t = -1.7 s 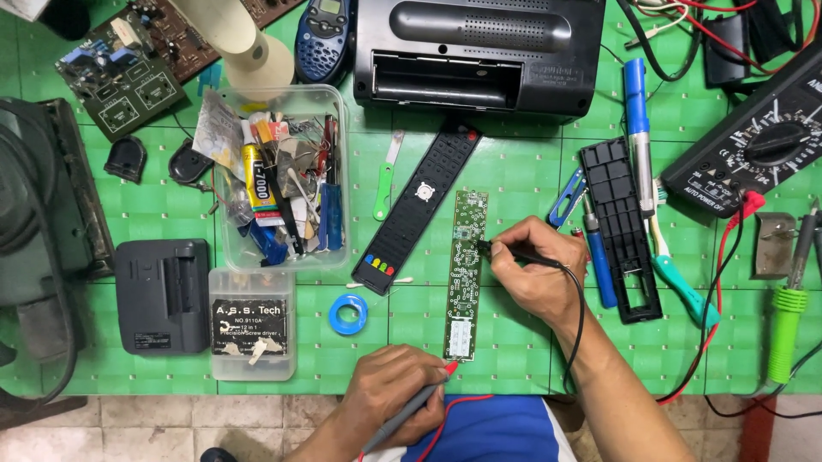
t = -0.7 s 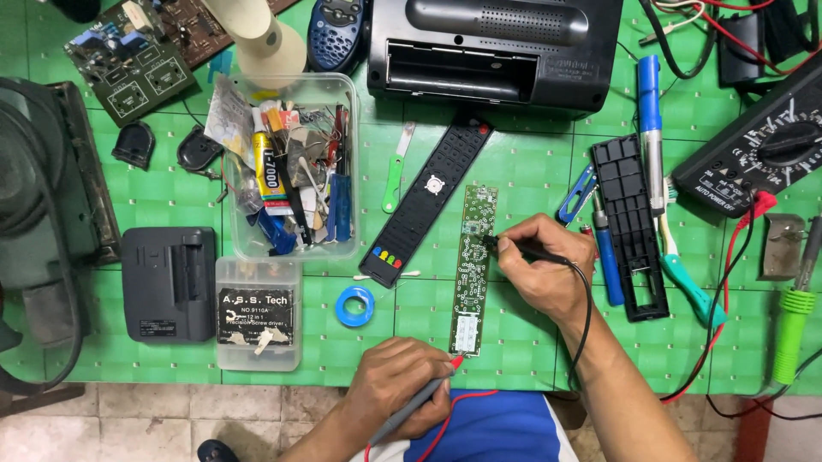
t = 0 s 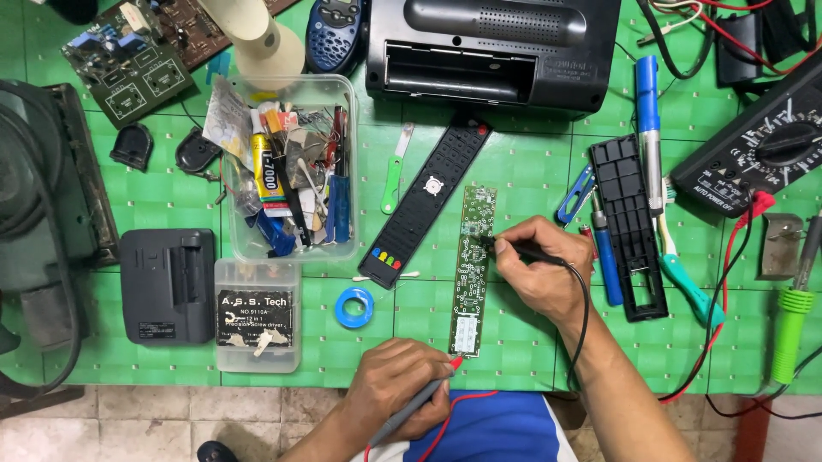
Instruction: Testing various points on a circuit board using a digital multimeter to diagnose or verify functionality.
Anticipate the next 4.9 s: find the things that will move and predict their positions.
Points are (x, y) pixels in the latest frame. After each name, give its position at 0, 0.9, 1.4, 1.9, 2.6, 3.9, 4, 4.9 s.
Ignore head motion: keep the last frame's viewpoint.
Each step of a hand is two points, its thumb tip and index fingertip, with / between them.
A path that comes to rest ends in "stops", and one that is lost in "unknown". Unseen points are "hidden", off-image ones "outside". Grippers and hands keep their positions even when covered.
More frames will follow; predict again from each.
grey multimeter probe with red tip and lead: (415, 403) (414, 403) (414, 404) (414, 404) (414, 405) (408, 414) (409, 414) (417, 420)
black multimeter probe: (524, 252) (519, 250) (531, 250) (530, 249) (533, 247) (555, 304) stops
right hand: (504, 243)/(502, 243) (498, 242)/(497, 243) (509, 237)/(510, 240) (510, 235)/(510, 239) (513, 232)/(513, 236) (536, 291)/(539, 292) stops

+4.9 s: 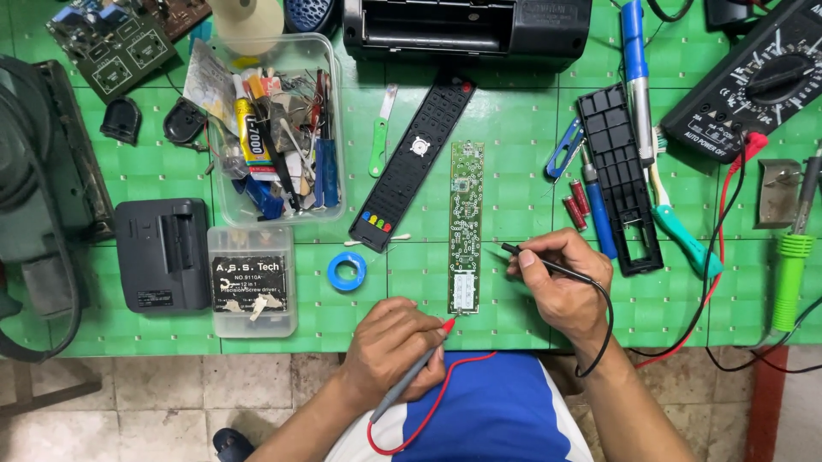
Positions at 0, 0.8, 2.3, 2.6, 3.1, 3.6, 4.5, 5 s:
grey multimeter probe with red tip and lead: (411, 373) (426, 371) (430, 366) (430, 366) (431, 366) (434, 360) (438, 350) (436, 353)
black multimeter probe: (545, 263) (539, 263) (517, 194) (527, 168) (513, 161) (510, 160) stops
left hand: (441, 342)/(439, 339) (452, 339)/(458, 321) stops
right hand: (523, 251)/(526, 251) (517, 252)/(520, 248) (497, 186)/(501, 184) (503, 157)/(506, 159) (490, 150)/(495, 150) stops

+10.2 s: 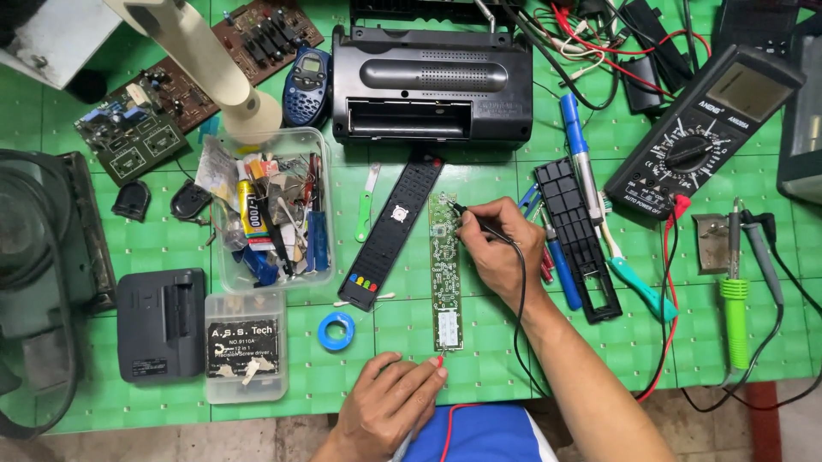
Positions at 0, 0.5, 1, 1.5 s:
black multimeter probe: (484, 225) (483, 223) (572, 239) (571, 299)
left hand: (436, 393)/(444, 373) (436, 394)/(443, 373) (430, 400)/(438, 378) (428, 414)/(448, 394)
right hand: (465, 215)/(471, 215) (464, 216)/(468, 215) (547, 219)/(553, 213) (571, 312)/(569, 279)

